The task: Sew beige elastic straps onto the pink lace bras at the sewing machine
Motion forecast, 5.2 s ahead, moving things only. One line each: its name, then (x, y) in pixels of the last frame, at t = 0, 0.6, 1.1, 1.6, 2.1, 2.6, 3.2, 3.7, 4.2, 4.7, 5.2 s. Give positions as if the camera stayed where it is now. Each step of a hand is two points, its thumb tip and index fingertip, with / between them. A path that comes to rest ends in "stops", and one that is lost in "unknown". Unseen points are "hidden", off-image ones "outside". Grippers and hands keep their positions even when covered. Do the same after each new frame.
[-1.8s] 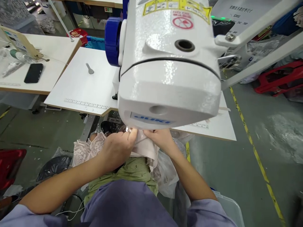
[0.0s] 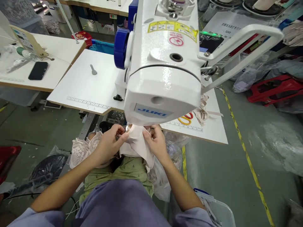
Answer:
pink lace bra: (137, 145) (103, 163) (118, 165) (123, 162) (132, 161) (125, 167) (123, 168) (121, 164) (121, 163) (128, 161) (131, 165)
scissors with red and yellow handles: (185, 118) (185, 118) (185, 118) (185, 118) (177, 113) (146, 167) (139, 163) (133, 160) (135, 159) (172, 128) (182, 119)
beige elastic strap: hidden (107, 139) (118, 148) (124, 144) hidden hidden hidden hidden hidden hidden hidden
left hand: (128, 134)/(125, 133) (99, 141)/(101, 147) (113, 143)/(115, 146) (120, 147)/(119, 153) (125, 144)/(122, 152) (120, 144)/(122, 148) (120, 145)/(119, 153) (123, 144)/(123, 150) (122, 141)/(121, 149) (118, 140)/(121, 140) (135, 151)/(129, 155)
right hand: (144, 133)/(144, 129) (108, 142)/(105, 137) (116, 155)/(116, 156) (122, 150)/(119, 148) (183, 117)/(182, 109) (147, 172)/(148, 160) (139, 166)/(139, 158) (132, 166)/(135, 154) (133, 164)/(136, 155) (170, 131)/(174, 128) (133, 166)/(132, 150)

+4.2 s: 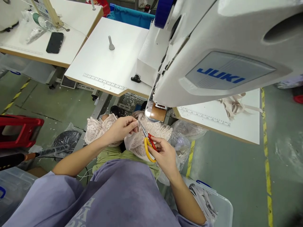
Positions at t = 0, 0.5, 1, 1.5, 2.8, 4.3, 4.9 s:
pink lace bra: (136, 143) (143, 142) (146, 146) (165, 139) (163, 127) (154, 141) (149, 154)
scissors with red and yellow handles: (149, 142) (195, 116) (211, 105) stops
beige elastic strap: hidden hidden hidden hidden hidden (167, 115) (174, 162)
left hand: (139, 122)/(137, 130) (134, 120)/(136, 121) (152, 133)/(145, 136) (154, 122)/(154, 119) (149, 113)/(149, 110) (150, 116)/(151, 117) (147, 139)/(144, 143)
right hand: (147, 146)/(149, 138) (191, 119)/(196, 116) (148, 147)/(147, 133) (168, 107)/(169, 109) (165, 99)/(162, 101) (172, 117)/(156, 111) (150, 159)/(147, 164)

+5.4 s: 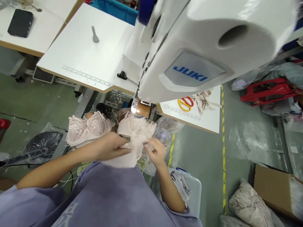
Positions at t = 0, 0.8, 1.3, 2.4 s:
pink lace bra: (129, 151) (125, 149) (141, 146) (130, 151)
beige elastic strap: hidden hidden (165, 105) (140, 131)
left hand: (130, 146)/(121, 151) (118, 128)/(114, 132) (144, 136)/(134, 140) (137, 142)/(127, 145)
right hand: (144, 144)/(142, 140) (147, 159)/(151, 163) (164, 109)/(160, 111) (136, 138)/(132, 136)

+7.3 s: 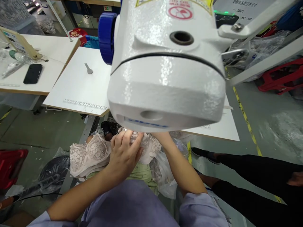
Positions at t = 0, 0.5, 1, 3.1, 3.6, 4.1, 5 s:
pink lace bra: (145, 146) (146, 147) (142, 147) hidden hidden (127, 183) (128, 170)
left hand: (140, 146)/(142, 133) (139, 146)/(142, 133) (131, 140)/(125, 127) unknown

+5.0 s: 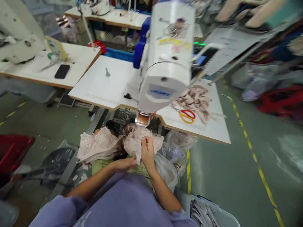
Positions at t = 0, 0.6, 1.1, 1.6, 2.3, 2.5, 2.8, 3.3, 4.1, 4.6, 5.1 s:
pink lace bra: (134, 150) (125, 141) (125, 137) (127, 136) (132, 137) (130, 135) (132, 132) (133, 134) (136, 138) (136, 135) (135, 124)
left hand: (141, 152)/(142, 156) (134, 145)/(130, 151) (131, 137)/(131, 143) (135, 139)/(134, 143) (138, 144)/(135, 147) (136, 142)/(133, 144) (136, 139)/(132, 142) (141, 141)/(136, 147) (143, 140)/(140, 142) (139, 135)/(139, 136) unknown
right hand: (144, 138)/(142, 140) (134, 148)/(134, 142) (141, 142)/(139, 142) (137, 140)/(135, 140) (139, 146)/(140, 150) (140, 145)/(139, 147) (145, 143)/(147, 141) (143, 144)/(142, 138) (142, 143)/(141, 143) (146, 137)/(144, 138) (148, 122)/(150, 124)

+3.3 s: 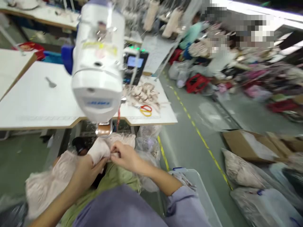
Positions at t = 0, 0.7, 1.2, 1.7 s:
pink lace bra: (99, 151) (103, 155) (103, 151) (98, 140)
left hand: (110, 156)/(107, 164) (111, 154)/(109, 158) (105, 150)/(107, 150) unknown
right hand: (114, 157)/(111, 151) (112, 157)/(112, 156) (114, 149)/(113, 150) (111, 132)/(114, 135)

